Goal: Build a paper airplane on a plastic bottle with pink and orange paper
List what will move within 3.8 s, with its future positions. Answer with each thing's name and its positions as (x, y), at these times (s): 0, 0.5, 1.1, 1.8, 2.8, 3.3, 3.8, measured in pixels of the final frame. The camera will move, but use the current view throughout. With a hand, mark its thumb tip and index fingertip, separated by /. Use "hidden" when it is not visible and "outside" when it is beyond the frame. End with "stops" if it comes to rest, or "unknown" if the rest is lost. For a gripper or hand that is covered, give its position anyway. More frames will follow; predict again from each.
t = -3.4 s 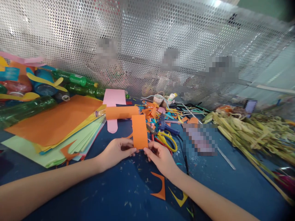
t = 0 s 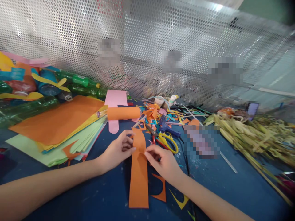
orange paper strip: (139, 165) (141, 165) (144, 172) stops
cream-colored pen: (139, 122) (139, 122) (139, 122) (137, 122) (148, 152) (148, 153) (148, 140)
left hand: (135, 148)/(135, 137) (133, 148)/(137, 146) (139, 174)/(144, 162) (140, 175)/(145, 164) (136, 156)/(142, 153) (136, 157)/(136, 161) (138, 169)/(141, 155)
right hand: (146, 154)/(146, 157) (146, 160)/(144, 161) (163, 136)/(162, 136) (139, 121)/(136, 121) (148, 149)/(153, 151) (144, 151)/(147, 155) (156, 139)/(155, 139)

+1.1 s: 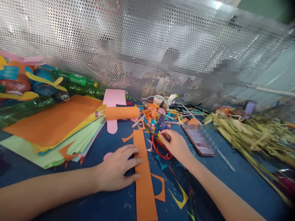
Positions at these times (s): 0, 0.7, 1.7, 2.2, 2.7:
cream-colored pen: (138, 122) (136, 122) (147, 153) (147, 154) (147, 140)
left hand: (138, 175)/(143, 163) (139, 176)/(144, 164) (135, 156)/(140, 153) (135, 158)/(135, 161) (137, 169)/(140, 155)
right hand: (162, 135)/(161, 135) (138, 121)/(135, 121) (147, 150)/(152, 151) (143, 152)/(146, 155) (155, 139)/(154, 139)

